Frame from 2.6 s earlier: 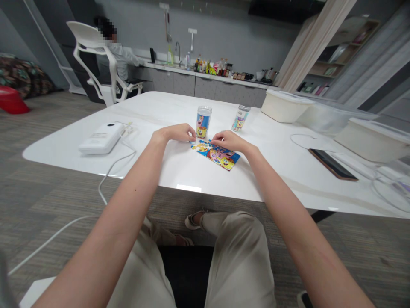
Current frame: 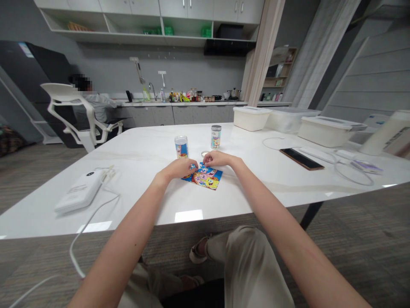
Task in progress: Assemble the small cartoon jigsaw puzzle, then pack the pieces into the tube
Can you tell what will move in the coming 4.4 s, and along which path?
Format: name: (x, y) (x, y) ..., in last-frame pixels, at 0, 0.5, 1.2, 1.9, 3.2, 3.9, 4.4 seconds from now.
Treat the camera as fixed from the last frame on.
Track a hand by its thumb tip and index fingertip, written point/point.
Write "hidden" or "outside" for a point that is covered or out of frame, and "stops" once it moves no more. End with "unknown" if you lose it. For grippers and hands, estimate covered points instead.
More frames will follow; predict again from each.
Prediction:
left hand: (195, 169)/(196, 169) (197, 171)/(196, 169) (200, 171)/(199, 169) (199, 170)/(196, 170) (186, 180)/(183, 176) (186, 176)/(183, 175) (190, 174)/(186, 176)
right hand: (207, 166)/(203, 165) (211, 163)/(203, 164) (208, 167)/(203, 164) (208, 166)/(202, 165) (196, 180)/(193, 174) (197, 179)/(194, 173) (195, 176)/(193, 173)

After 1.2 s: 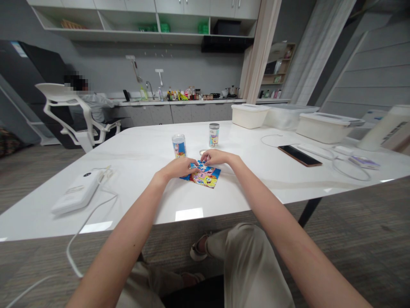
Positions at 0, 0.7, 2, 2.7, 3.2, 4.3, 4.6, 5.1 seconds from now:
left hand: (198, 169)/(197, 168) (197, 168)/(194, 169) (184, 179)/(182, 175) (184, 175)/(181, 174) (188, 173)/(184, 175) (187, 169)/(185, 171) (187, 168)/(184, 170) (180, 171)/(180, 172)
right hand: (206, 165)/(201, 163) (206, 165)/(201, 163) (194, 179)/(192, 172) (195, 177)/(192, 172) (193, 175)/(191, 172) (194, 167)/(188, 167) (194, 166)/(188, 166) (198, 167)/(192, 167)

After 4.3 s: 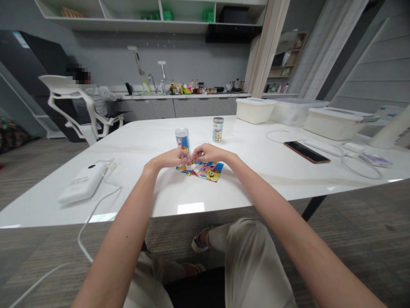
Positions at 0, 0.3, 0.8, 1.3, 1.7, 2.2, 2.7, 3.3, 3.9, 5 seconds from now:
left hand: (190, 163)/(188, 165) (190, 162)/(187, 164) (183, 165)/(183, 166) (193, 166)/(189, 167) (194, 166)/(190, 166) (193, 167)/(190, 167) (190, 173)/(188, 168) (184, 172)/(185, 168) (183, 173)/(186, 170) (187, 179)/(185, 177)
right hand: (197, 161)/(192, 161) (197, 160)/(192, 160) (201, 161)/(195, 161) (199, 163)/(192, 160) (199, 163)/(192, 160) (201, 160)/(194, 156) (214, 154)/(210, 154) (196, 168)/(197, 166) (194, 177)/(190, 175) (197, 181)/(191, 176)

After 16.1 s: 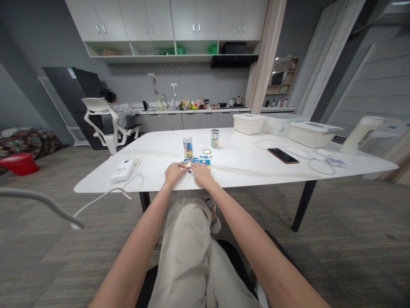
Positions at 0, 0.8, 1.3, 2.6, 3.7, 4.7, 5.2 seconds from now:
right hand: (198, 173)/(190, 168) (197, 174)/(191, 170) (198, 174)/(193, 170) (197, 173)/(191, 169) (198, 172)/(196, 169) (199, 172)/(195, 169) (195, 162)/(194, 157)

